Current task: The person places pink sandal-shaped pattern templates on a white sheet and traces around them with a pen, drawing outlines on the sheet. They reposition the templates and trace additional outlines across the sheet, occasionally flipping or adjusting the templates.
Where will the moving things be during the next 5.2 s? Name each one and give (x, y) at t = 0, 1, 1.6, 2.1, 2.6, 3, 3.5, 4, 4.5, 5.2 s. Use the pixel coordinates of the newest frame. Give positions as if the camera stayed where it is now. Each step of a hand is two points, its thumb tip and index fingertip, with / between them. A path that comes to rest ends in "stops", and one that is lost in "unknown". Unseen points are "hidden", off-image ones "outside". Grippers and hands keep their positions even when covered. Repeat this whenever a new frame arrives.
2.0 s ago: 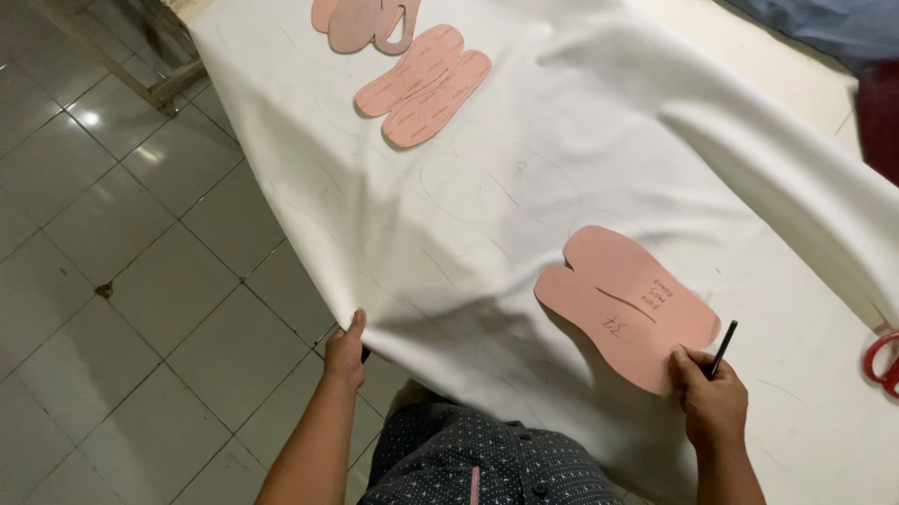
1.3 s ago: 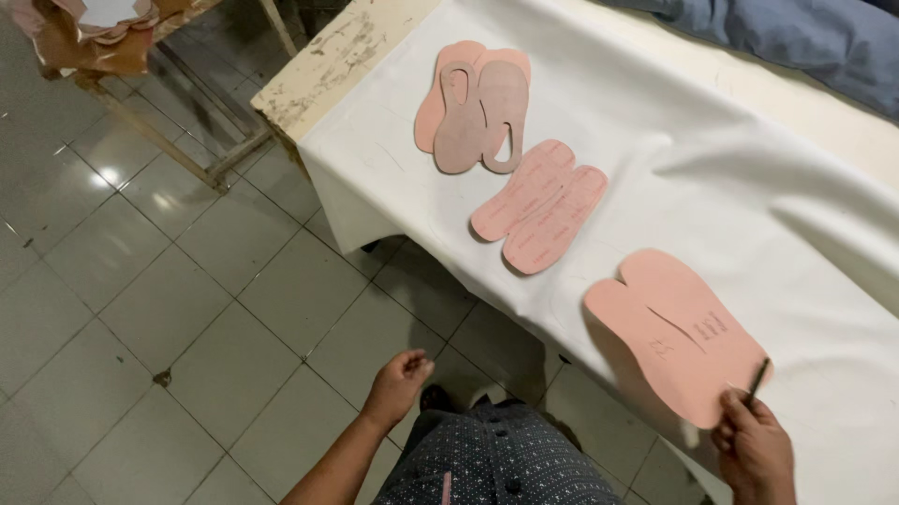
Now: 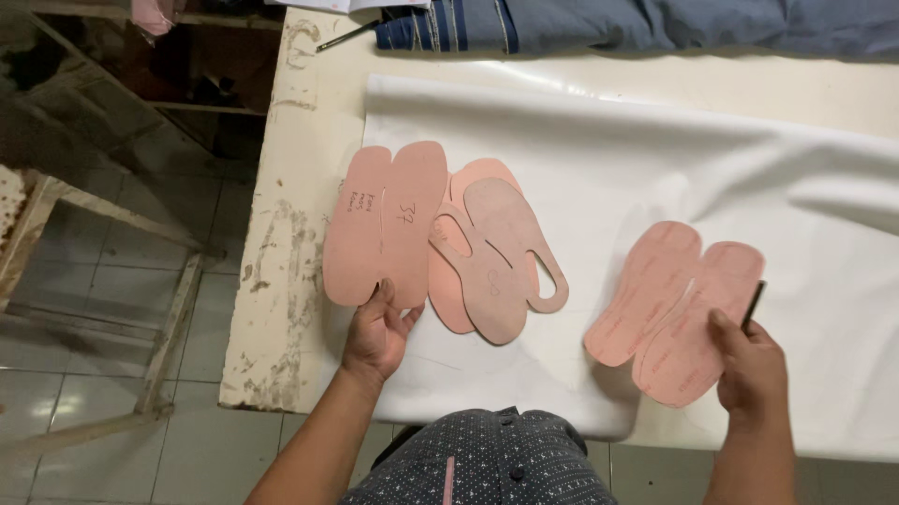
pink double-sole template with handwriting: (385, 227) (365, 189) (495, 236) (395, 224) (466, 252) (458, 256) stops
pink double-sole template with red print: (677, 311) (532, 46) (491, 111) stops
stacked brownish cut-out and pink templates: (492, 255) (531, 126) (524, 127) stops
black pen: (751, 309) (620, 105) (566, 257) (503, 289) (545, 267) (545, 268) (536, 269) (534, 271) (531, 272) (527, 273)
left hand: (384, 280)/(390, 265) (369, 258)/(375, 244) (375, 293)/(367, 264) (403, 273)/(415, 281) (382, 301)/(366, 266) (376, 300)/(371, 271) (376, 301)/(370, 272) (376, 301)/(370, 273) (375, 302)/(369, 281) (374, 301)/(367, 280)
right hand: (720, 315)/(717, 314) (591, 122)/(610, 114) (540, 259)/(547, 272) (485, 298)/(489, 291) (524, 280)/(524, 269) (521, 289)/(532, 286) (519, 293)/(529, 293) stops

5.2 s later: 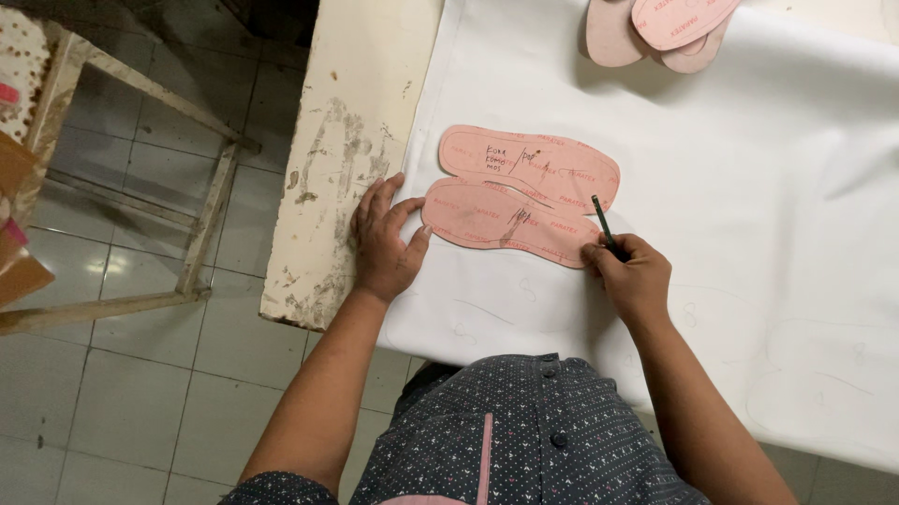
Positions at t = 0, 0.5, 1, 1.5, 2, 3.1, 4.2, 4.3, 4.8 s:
black pen: (604, 224) (602, 226) (589, 229) (543, 225) (482, 249) (491, 111) (613, 274) (598, 282) (566, 244)
left hand: (428, 232)/(422, 206) (428, 233)/(422, 207) (434, 235)/(450, 223) (545, 293)/(549, 250) (561, 280)/(564, 255) (550, 269)/(546, 224) (545, 242)/(544, 237) (554, 218)/(549, 220) (543, 214)/(550, 215)
right hand: (591, 247)/(596, 246) (591, 249)/(596, 248) (585, 251)/(598, 254) (526, 231)/(528, 229) (482, 258)/(486, 249) (476, 118)/(479, 116) (601, 273)/(606, 268) (577, 278)/(581, 269) (548, 240)/(546, 238)

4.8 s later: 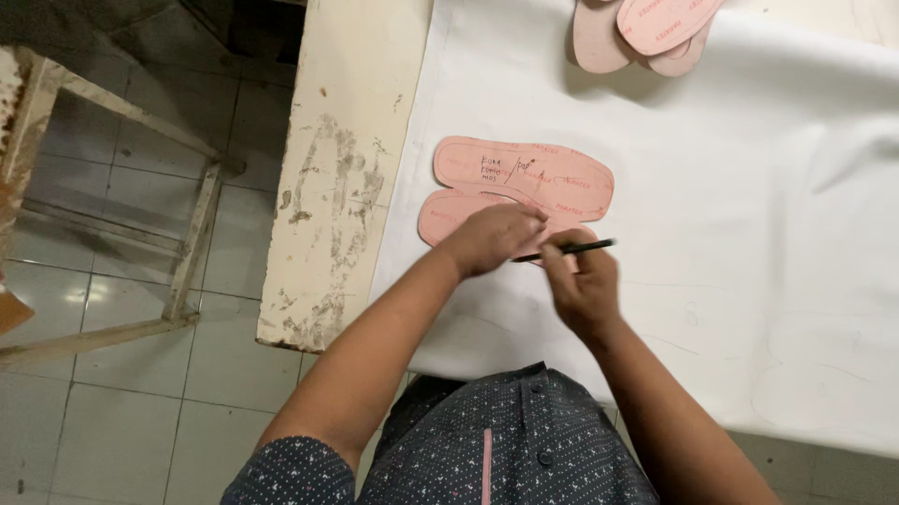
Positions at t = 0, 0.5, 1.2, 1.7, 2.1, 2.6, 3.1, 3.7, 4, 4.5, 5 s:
pink double-sole template with handwriting: (517, 201) (516, 201) (517, 206) (570, 186) (731, 230) (723, 228) (606, 233) (522, 201) (516, 198) stops
black pen: (566, 250) (532, 194) (609, 218) (662, 224) (795, 300) (771, 300) (706, 265) (624, 221) (621, 221) (615, 225) (612, 232)
left hand: (541, 221)/(547, 221) (522, 259)/(534, 240) (525, 260)/(540, 237) (519, 251)/(523, 226) (501, 240)/(504, 232) (518, 266)/(500, 227) (510, 262)/(475, 230) (442, 248)/(423, 215) (437, 245)/(417, 212) (452, 248)/(429, 218) (454, 251)/(438, 221)
right hand: (548, 247)/(546, 245) (518, 196)/(517, 189) (596, 213)/(596, 212) (639, 239)/(636, 237) (764, 300)/(762, 301) (746, 304)/(754, 299) (680, 285)/(684, 264) (596, 244)/(601, 229) (589, 243)/(596, 232) (593, 239)/(594, 228) (592, 244)/(593, 240)

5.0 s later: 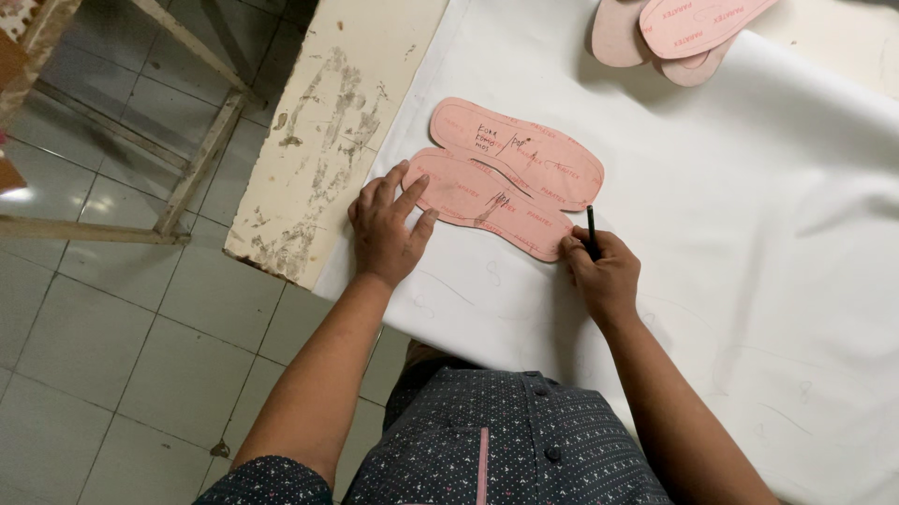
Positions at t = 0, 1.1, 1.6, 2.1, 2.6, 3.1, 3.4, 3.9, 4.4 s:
black pen: (591, 230) (584, 222) (587, 223) (593, 227) (589, 228) (588, 232) (583, 217) (534, 158) (592, 194)
left hand: (434, 214)/(425, 181) (433, 215)/(418, 175) (415, 212)/(415, 172) (441, 217)/(428, 185) (442, 217)/(428, 183) (442, 216)/(429, 183) (451, 222)/(429, 185) stops
right hand: (569, 237)/(572, 235) (570, 232)/(571, 236) (569, 233)/(571, 234) (572, 244)/(576, 233) (571, 245)/(575, 230) (566, 249)/(575, 235) (570, 224)/(575, 217) (516, 156)/(509, 156) (582, 209)/(577, 212)

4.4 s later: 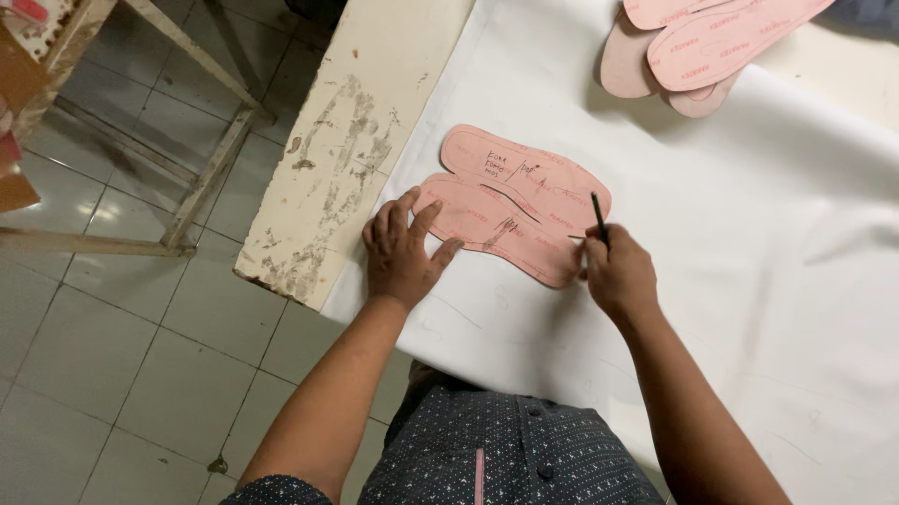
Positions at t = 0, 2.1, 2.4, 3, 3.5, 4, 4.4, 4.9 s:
pink double-sole template with handwriting: (514, 203) (704, 370) (697, 369) (658, 369) (819, 434) (763, 336) (684, 270) (677, 267)
black pen: (600, 220) (732, 449) (728, 449) (743, 433) outside (853, 406) (781, 314) (755, 325)
right hand: (590, 235)/(585, 237) (728, 441)/(751, 431) (724, 443)/(747, 432) (725, 439)/(720, 425) outside (835, 411)/(830, 398) (754, 326)/(760, 320) (735, 343)/(740, 316)

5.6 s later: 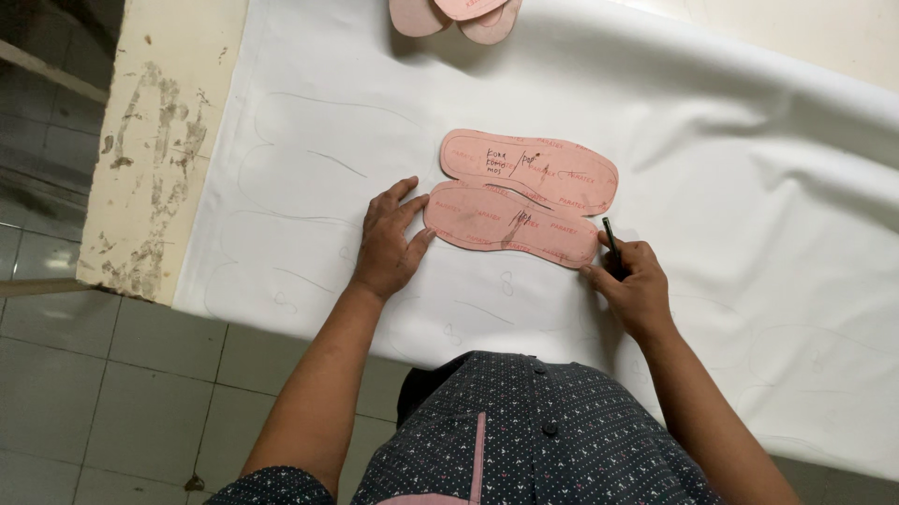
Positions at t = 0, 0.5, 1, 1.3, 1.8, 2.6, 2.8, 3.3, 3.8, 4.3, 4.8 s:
black pen: (612, 244) (612, 247) (608, 249) (609, 249) (605, 249) (509, 229) (497, 232) (437, 175) (447, 125) (615, 144) (601, 214)
left hand: (430, 234)/(426, 198) (426, 231)/(426, 198) (423, 230)/(424, 207) (422, 228)/(418, 199) (423, 229)/(425, 203) (553, 293)/(544, 247) (549, 295)/(540, 262) (550, 303)/(540, 257) (547, 301)/(543, 239) stops
right hand: (584, 271)/(599, 235) (584, 272)/(599, 238) (584, 271)/(598, 236) (584, 271)/(598, 236) (584, 271)/(596, 237) (496, 242)/(496, 233) (484, 251)/(485, 244) (426, 191)/(428, 190) (435, 140)/(443, 143) (592, 150)/(598, 143) (592, 218)/(597, 211)

